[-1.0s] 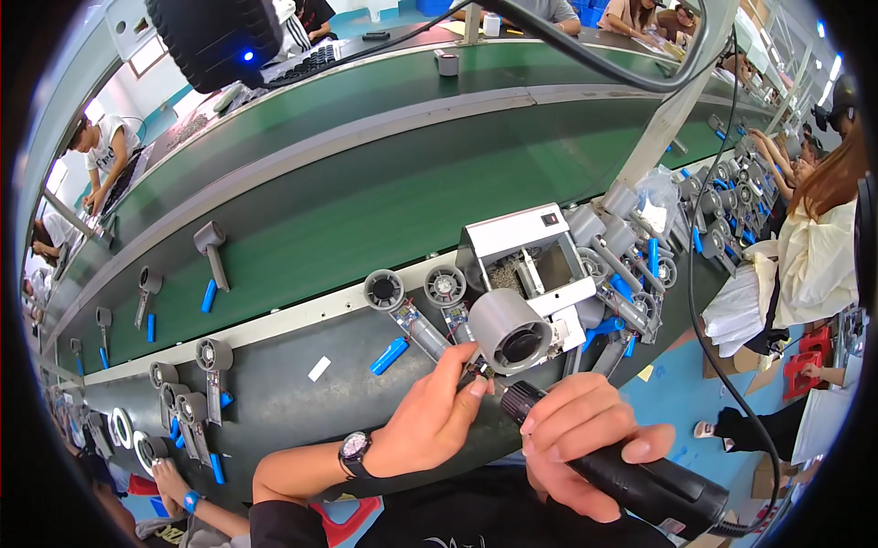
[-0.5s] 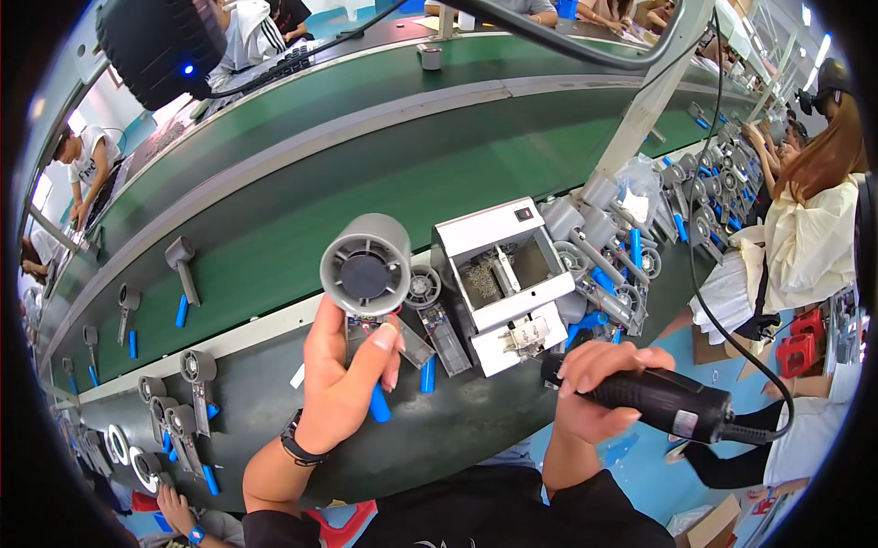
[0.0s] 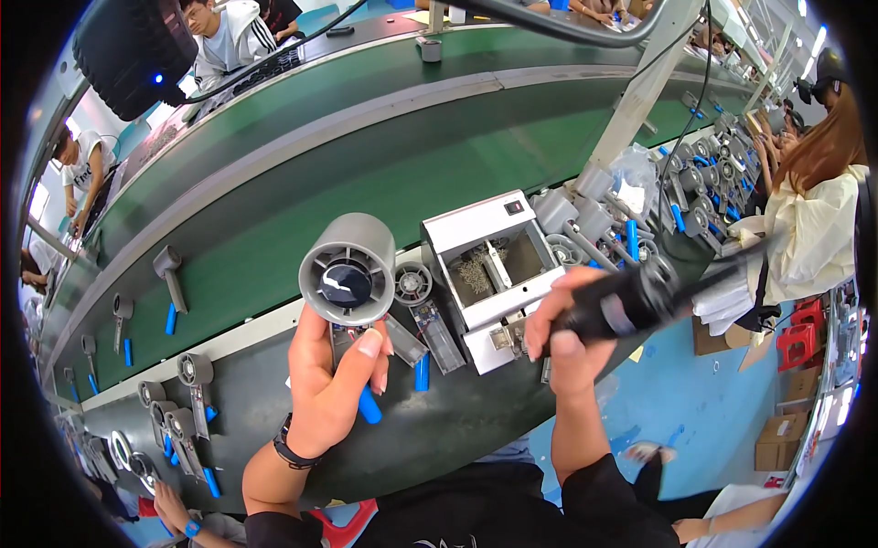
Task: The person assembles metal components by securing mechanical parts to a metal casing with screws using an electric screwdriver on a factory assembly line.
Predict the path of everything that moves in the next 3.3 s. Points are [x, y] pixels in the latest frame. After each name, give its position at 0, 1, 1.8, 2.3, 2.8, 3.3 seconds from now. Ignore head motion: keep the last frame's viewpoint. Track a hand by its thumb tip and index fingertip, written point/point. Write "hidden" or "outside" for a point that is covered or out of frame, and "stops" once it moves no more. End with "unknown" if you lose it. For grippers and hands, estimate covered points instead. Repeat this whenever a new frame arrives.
gray handheld fan casing with blue battery: [350, 295] [304, 203] [279, 212] stops
black electric screwdriver: [608, 310] [640, 348] [635, 354] [605, 338] [581, 353] [545, 364]
left hand: [374, 339]/[367, 295] [306, 220]/[296, 210] [385, 331]/[376, 330] [553, 467]/[554, 460] [554, 462]/[541, 455] [552, 464]/[538, 458]
right hand: [562, 343]/[566, 279] [652, 374]/[623, 320] [671, 361]/[644, 313] [623, 324]/[613, 287] [610, 351]/[598, 300] [622, 362]/[572, 308]

